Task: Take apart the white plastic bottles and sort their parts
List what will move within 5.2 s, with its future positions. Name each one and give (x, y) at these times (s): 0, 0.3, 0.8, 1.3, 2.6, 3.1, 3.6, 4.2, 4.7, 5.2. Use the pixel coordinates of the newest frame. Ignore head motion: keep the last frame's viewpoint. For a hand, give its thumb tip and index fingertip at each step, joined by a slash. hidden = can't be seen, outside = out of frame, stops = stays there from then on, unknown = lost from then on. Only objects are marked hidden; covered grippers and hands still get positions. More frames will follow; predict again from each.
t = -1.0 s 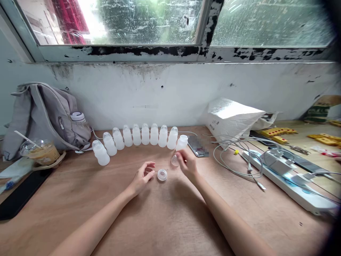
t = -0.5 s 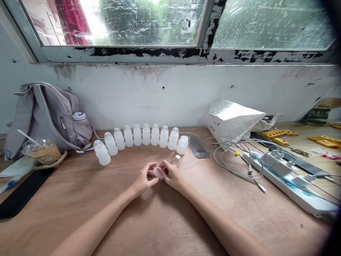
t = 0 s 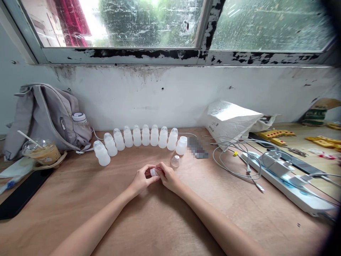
white screw ring: (153, 172) (153, 172) (134, 164) (135, 164) hidden (123, 164) stops
clear silicone nipple: (156, 171) (157, 172) (150, 164) stops
white plastic bottle body: (172, 142) (172, 142) (172, 142) (172, 142) (169, 147) (150, 177) (152, 182) (153, 182) (140, 174) (139, 169)
clear dome bottle cap: (174, 132) (174, 132) (174, 132) (174, 132) hidden (166, 169) (171, 177) (172, 175) (175, 169) (171, 170)
white screw ring: (174, 135) (174, 135) (174, 135) (174, 135) hidden (162, 171) (166, 178) (167, 176) (155, 168) (151, 161)
clear silicone nipple: hidden hidden hidden hidden hidden hidden hidden hidden (159, 165) (155, 159)
left hand: (159, 178)/(157, 168) (159, 177)/(157, 168) (137, 163)/(137, 162) (137, 165)/(136, 165) (132, 165)/(134, 160) (153, 183)/(151, 170) (155, 187)/(154, 175) (156, 188)/(155, 176) (145, 177)/(142, 169) (142, 171)/(138, 164)
right hand: (158, 170)/(157, 171) (161, 173)/(157, 168) (153, 166)/(150, 162) (159, 160)/(157, 155) (168, 146)/(169, 140) (168, 165)/(167, 165) (165, 167)/(165, 173) (168, 165)/(168, 173) (174, 163)/(174, 165) (166, 171)/(166, 162)

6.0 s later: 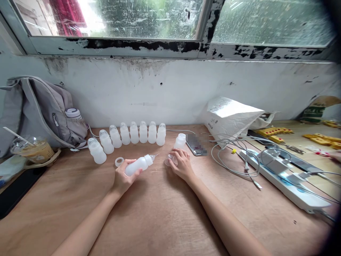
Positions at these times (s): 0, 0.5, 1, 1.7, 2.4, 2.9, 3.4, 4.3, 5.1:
white plastic bottle body: (135, 167) (138, 170) (155, 181) (154, 189) (147, 184) (149, 183) (150, 184) (143, 163) (151, 151)
white screw ring: (148, 160) (151, 163) (166, 174) (167, 176) (160, 169) (161, 170) (164, 169) (156, 178) (156, 177)
clear silicone nipple: (153, 157) (156, 160) (171, 172) (172, 172) (165, 165) (166, 167) (169, 166) (158, 174) (157, 175)
left hand: (140, 168)/(136, 163) (142, 173)/(138, 165) (155, 188)/(156, 174) (157, 193)/(160, 193) (146, 181)/(157, 185) (150, 182)/(157, 186) (150, 177)/(157, 186) (145, 168)/(143, 162) (142, 165)/(139, 158)
right hand: (170, 159)/(169, 155) (166, 163)/(165, 161) (160, 170)/(167, 172) (164, 174)/(167, 175) (169, 166)/(169, 167) (169, 161)/(171, 168) (172, 162)/(170, 164) (157, 170)/(156, 167) (158, 143)/(158, 144)

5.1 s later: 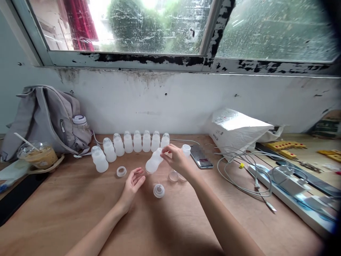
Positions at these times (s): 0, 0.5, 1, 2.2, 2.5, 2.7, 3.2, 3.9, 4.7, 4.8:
clear silicone nipple: (153, 174) (153, 174) (153, 174) (149, 166) (142, 168) (142, 168) (141, 166) (148, 174) (146, 171) (146, 171)
white plastic bottle body: (154, 162) (173, 149) stops
white screw ring: (159, 191) (159, 191) (159, 191) (157, 191) (157, 190) (156, 190) (156, 190) (156, 182) (151, 188) (150, 188)
left hand: (144, 176)/(141, 169) (145, 179)/(146, 176) (147, 180)/(147, 178) (152, 166)/(153, 162) (144, 167)/(144, 165) (143, 166)/(142, 165) (144, 166)/(141, 163) (145, 178)/(151, 171) (153, 192)/(155, 182) (152, 193)/(155, 183)
right hand: (162, 154)/(162, 155) (177, 144)/(176, 145) (177, 145)/(176, 146) (153, 190)/(159, 187) (154, 188)/(159, 185) (154, 186)/(159, 186) (154, 187)/(159, 185) (158, 183)/(159, 180) (159, 189)/(154, 187) (159, 191)/(154, 187)

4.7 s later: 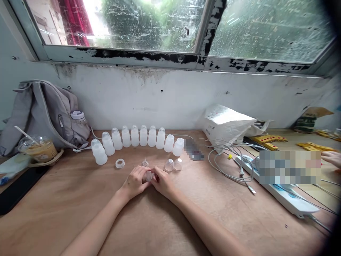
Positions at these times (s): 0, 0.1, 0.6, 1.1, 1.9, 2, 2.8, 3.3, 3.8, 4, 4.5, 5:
white screw ring: (148, 176) (147, 177) (129, 162) (127, 162) (128, 163) (128, 163) (126, 163) stops
clear silicone nipple: (151, 176) (151, 176) (155, 170) (153, 164) (150, 163) stops
white plastic bottle body: (160, 142) (160, 142) (160, 142) (160, 142) (160, 142) (160, 142) (159, 143) (146, 164) (150, 177) (151, 180) (155, 182) (153, 186)
clear dome bottle cap: (162, 130) (162, 130) (162, 130) (162, 130) (162, 130) (162, 130) (163, 144) (165, 156) (168, 170) (169, 171) (170, 170) (172, 164)
white screw ring: (161, 134) (161, 134) (161, 134) (161, 134) (161, 134) (161, 134) (160, 147) (159, 158) (162, 172) (163, 174) stops
left hand: (149, 180)/(152, 172) (149, 181)/(151, 172) (131, 164)/(130, 158) (128, 163)/(128, 159) (129, 164)/(130, 160) (129, 164)/(130, 160) (129, 162)/(129, 155) (143, 172)/(139, 158) (152, 184)/(149, 170) (154, 187)/(151, 173) (159, 190)/(157, 176) (162, 190)/(159, 184)
right hand: (155, 178)/(151, 176) (155, 179)/(151, 176) (157, 174)/(151, 169) (153, 165)/(152, 162) (154, 164)/(151, 160) (155, 164)/(151, 161) (160, 137)/(158, 133) (162, 157)/(164, 152) (163, 165)/(163, 170) (164, 165)/(164, 171) (166, 164)/(166, 169) (175, 158)/(172, 163)

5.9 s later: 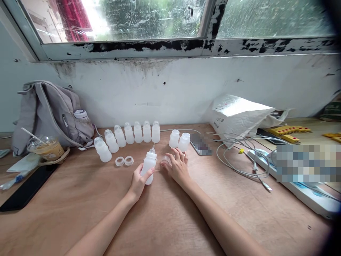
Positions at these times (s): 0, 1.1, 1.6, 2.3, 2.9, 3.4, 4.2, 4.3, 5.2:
white plastic bottle body: (149, 169) (155, 173) (149, 167) (152, 169) (160, 183) (161, 185) (159, 181) (159, 188) (151, 182)
white screw ring: (151, 156) (162, 165) (153, 156) (158, 159) (167, 172) (168, 172) (168, 171) (168, 173) (163, 167)
clear silicone nipple: (153, 149) (166, 161) (155, 150) (162, 153) (171, 166) (173, 167) (173, 168) (173, 167) (168, 163)
left hand: (153, 168)/(152, 169) (162, 180)/(159, 172) (155, 171)/(151, 167) (157, 174)/(151, 165) (168, 187)/(165, 184) (167, 187)/(164, 188) (164, 189)/(163, 181) (164, 185)/(165, 191) (152, 174)/(163, 181)
right hand: (163, 162)/(166, 155) (164, 162)/(160, 157) (162, 166)/(158, 159) (167, 162)/(164, 154) (161, 165)/(163, 168) (162, 166)/(165, 169) (161, 165)/(161, 168) (163, 165)/(164, 171) (166, 161)/(161, 158)

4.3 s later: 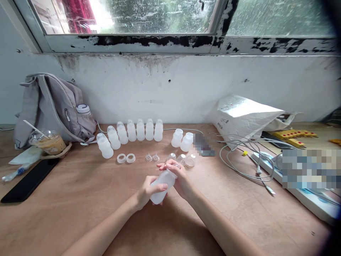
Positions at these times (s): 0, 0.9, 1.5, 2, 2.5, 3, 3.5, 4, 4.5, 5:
white plastic bottle body: (161, 187) (153, 181) (152, 179) (153, 180) (152, 176) (149, 161) (149, 162) (155, 147) (167, 135) (164, 136)
white screw ring: (171, 172) (166, 166) (164, 165) (166, 165) (173, 162) (162, 175) stops
clear silicone nipple: (176, 166) (170, 162) (169, 161) (171, 161) (175, 158) (163, 171) stops
left hand: (167, 185)/(168, 191) (155, 172)/(165, 180) (154, 172)/(163, 178) (155, 173)/(164, 180) (151, 166)/(162, 173) (148, 161)/(152, 159) (151, 166)/(148, 157) (146, 162)/(143, 151) (144, 160)/(145, 157) (144, 160)/(146, 159)
right hand: (166, 164)/(167, 170) (170, 160)/(164, 157) (170, 162)/(167, 158) (175, 157)/(173, 156) (178, 154)/(176, 153) (160, 170)/(161, 171) (157, 155)/(157, 153) (161, 140)/(162, 141) (168, 130)/(169, 131) (167, 130)/(167, 129)

